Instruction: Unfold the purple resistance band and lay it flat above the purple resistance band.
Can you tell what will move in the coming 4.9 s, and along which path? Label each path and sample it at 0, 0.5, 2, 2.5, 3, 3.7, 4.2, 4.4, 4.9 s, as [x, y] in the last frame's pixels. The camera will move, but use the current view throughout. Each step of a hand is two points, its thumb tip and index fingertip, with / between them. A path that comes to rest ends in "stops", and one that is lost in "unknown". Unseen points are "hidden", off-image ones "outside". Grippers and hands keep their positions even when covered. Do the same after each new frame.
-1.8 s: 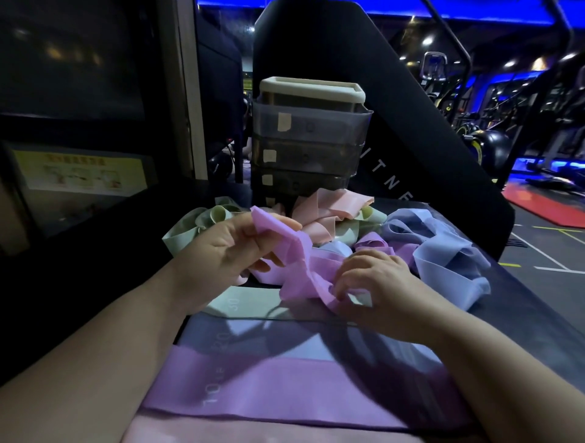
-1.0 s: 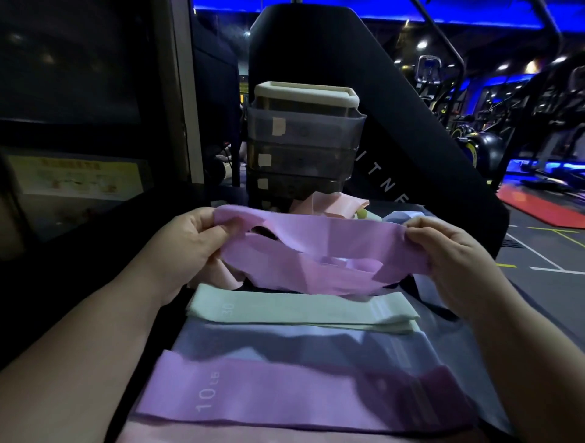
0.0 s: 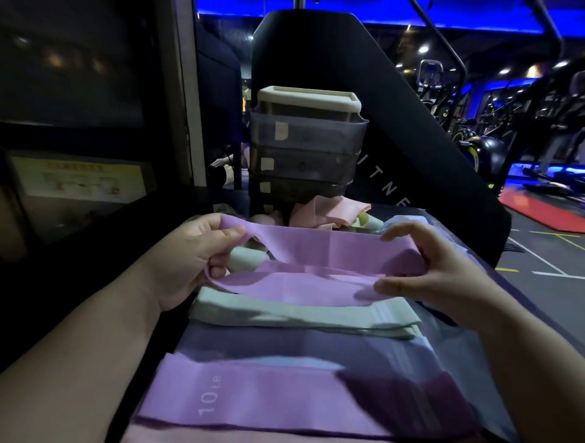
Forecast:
purple resistance band: [320, 256] [316, 256] [349, 252] [350, 249] [337, 265] [320, 280] [319, 274] [318, 280] [317, 312]
left hand: [252, 233]/[253, 238] [257, 238]/[262, 241] [253, 262]/[248, 264] [250, 251]/[265, 245] [257, 263]/[243, 265] [234, 251]/[235, 256] [244, 264]/[229, 262] [214, 292]/[223, 275] [192, 297]/[199, 277]
right hand: [368, 291]/[380, 247] [376, 269]/[382, 256] [451, 227]/[412, 232] [474, 210]/[456, 213] [426, 230]/[419, 231] [437, 276]/[417, 268] [443, 273]/[436, 265] [453, 273]/[439, 262] [462, 324]/[413, 290]

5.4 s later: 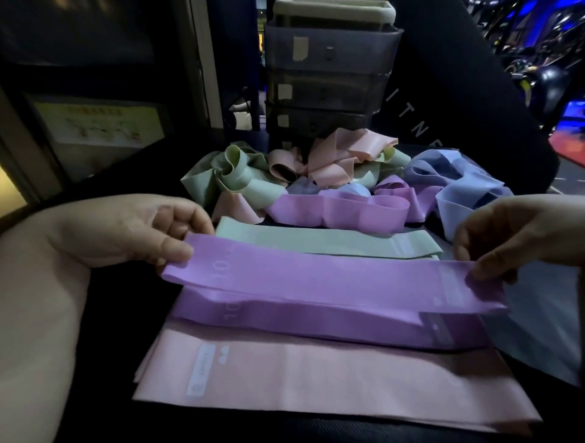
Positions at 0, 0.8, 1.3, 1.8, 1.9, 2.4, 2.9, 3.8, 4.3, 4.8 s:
purple resistance band: [334, 281] [327, 314] [324, 312] [326, 314] [325, 315] [320, 312] stops
purple resistance band: [338, 211] [338, 211] [338, 211] [338, 211] [338, 211] [338, 211] [349, 211] [336, 204] [337, 240] [337, 244]
left hand: [181, 270]/[210, 248] [199, 300]/[201, 278] [197, 296]/[199, 277] [194, 299]/[196, 281] [194, 300]/[195, 281] [265, 231]/[247, 218] [304, 219]/[297, 211] [313, 227]/[333, 172] [300, 225]/[300, 221] [293, 222]/[293, 211]
right hand: [499, 291]/[466, 276] [458, 321]/[458, 297] [450, 314]/[458, 288] [447, 317]/[456, 294] [447, 319]/[455, 294] [400, 233]/[426, 238] [387, 217]/[386, 186] [365, 193]/[355, 184] [350, 229]/[348, 235] [359, 258]/[336, 238]

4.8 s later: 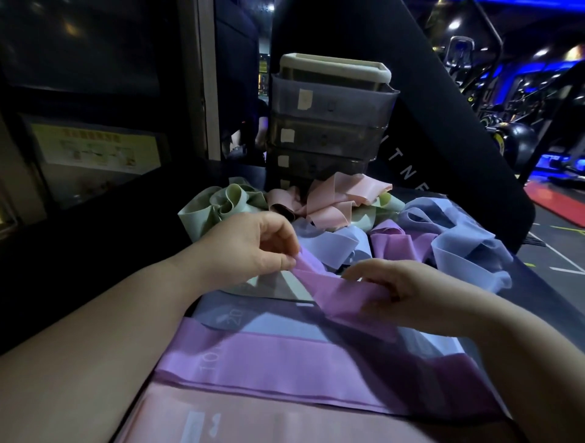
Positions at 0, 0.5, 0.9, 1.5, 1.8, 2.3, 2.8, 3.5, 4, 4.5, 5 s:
purple resistance band: [340, 294] [336, 279] [326, 267] [344, 262] [336, 292] [324, 297] [324, 289] [337, 269] [334, 282] [341, 248] [338, 247]
left hand: [294, 268]/[296, 257] [306, 255]/[321, 221] [292, 226]/[297, 200] [308, 265]/[303, 246] [309, 291]/[297, 275] [292, 299]/[293, 281] [294, 278]/[296, 272] [286, 274]/[290, 257] [296, 287]/[296, 264] [267, 242]/[266, 231] [252, 231]/[255, 220]
right hand: [361, 308]/[339, 288] [367, 302]/[337, 280] [350, 307]/[368, 305] [386, 222]/[382, 247] [365, 290]/[368, 268] [343, 297]/[329, 276] [350, 309]/[356, 310] [391, 264]/[376, 246] [374, 259]/[386, 277] [427, 222]/[425, 218] [434, 218]/[446, 220]

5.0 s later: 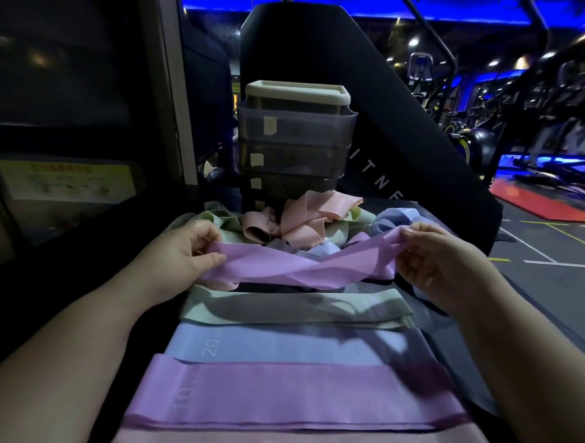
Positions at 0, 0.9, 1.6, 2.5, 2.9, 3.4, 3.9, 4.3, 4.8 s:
purple resistance band: [309, 266] [308, 244] [309, 247] [313, 239] [310, 255] [302, 295] [288, 335] [285, 335] [287, 328]
left hand: [224, 257]/[225, 247] [216, 246]/[217, 234] [215, 241]/[215, 239] [208, 240]/[212, 235] [210, 235]/[209, 243] [187, 299]/[201, 279] [177, 318]/[183, 299] [177, 329]/[181, 309] [171, 322]/[176, 301]
right hand: [396, 231]/[406, 232] [405, 229]/[411, 232] [406, 237]/[413, 240] [422, 229]/[421, 231] [407, 244]/[420, 239] [426, 289]/[408, 271] [383, 316]/[382, 302] [382, 326]/[398, 311] [396, 306]/[404, 305]

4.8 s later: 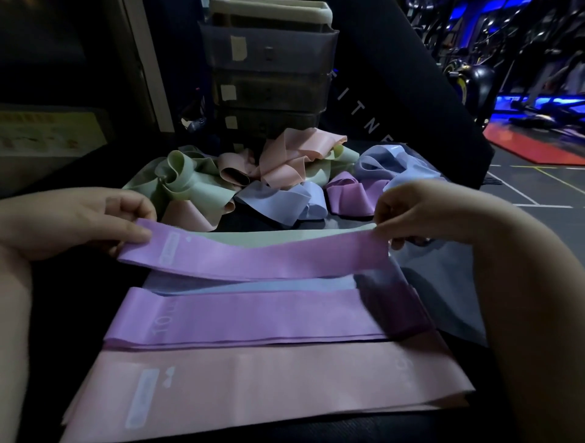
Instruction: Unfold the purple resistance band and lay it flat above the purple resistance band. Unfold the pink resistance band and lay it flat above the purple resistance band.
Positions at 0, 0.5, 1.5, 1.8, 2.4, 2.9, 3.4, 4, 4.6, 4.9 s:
purple resistance band: [261, 258] [274, 295] [288, 315] stops
pink resistance band: [186, 216] [186, 216] [186, 216] [186, 216] [194, 213] [202, 202] [239, 180] [325, 165] [353, 152] [373, 149]
tangled green resistance band: [179, 180] [179, 180] [179, 180] [179, 180] [180, 176] [195, 167] [253, 146] [272, 168] [277, 175] [282, 164]
left hand: [135, 253]/[146, 238] [107, 289]/[106, 268] [168, 271]/[147, 249] [206, 212]/[194, 209] [189, 198]/[184, 175] [198, 177]/[197, 176] [245, 128]/[248, 135] [318, 144]/[316, 146] [292, 123]/[285, 133] [293, 140]/[285, 122]
right hand: [371, 237]/[379, 235] [415, 285]/[404, 270] [372, 271]/[397, 259] [346, 227]/[362, 225] [326, 227]/[336, 226] [323, 226]/[332, 225] [323, 214]/[319, 197] [318, 193]/[317, 185] [383, 147]/[382, 147] [405, 136]/[403, 137]

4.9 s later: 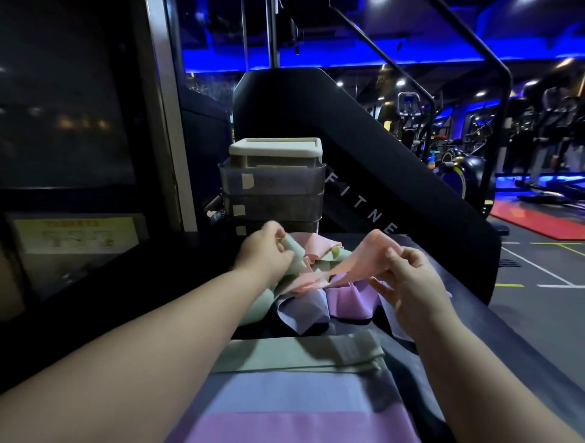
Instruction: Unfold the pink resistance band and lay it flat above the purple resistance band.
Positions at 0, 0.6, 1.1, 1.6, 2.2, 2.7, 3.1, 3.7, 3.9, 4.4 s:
pink resistance band: [356, 263] [375, 256] [385, 241] [356, 246] [256, 290] [211, 321] [220, 324] [214, 305] [204, 307] [225, 339]
tangled green resistance band: [279, 274] [237, 303] stops
left hand: [291, 250]/[283, 235] [319, 284]/[319, 282] [325, 250]/[325, 254] [294, 248]/[299, 251] [223, 322]/[217, 320] [196, 345]/[214, 297] [208, 325]/[212, 294] [188, 263]/[209, 279] [192, 262]/[207, 286] [228, 283]/[247, 297]
right hand: [386, 247]/[384, 249] [415, 237]/[418, 240] [444, 232]/[442, 236] [422, 237]/[418, 241] [355, 258]/[345, 259] [337, 280]/[322, 270] [333, 281]/[331, 279] [335, 275]/[324, 274] [328, 279]/[326, 282] [301, 300]/[285, 288]

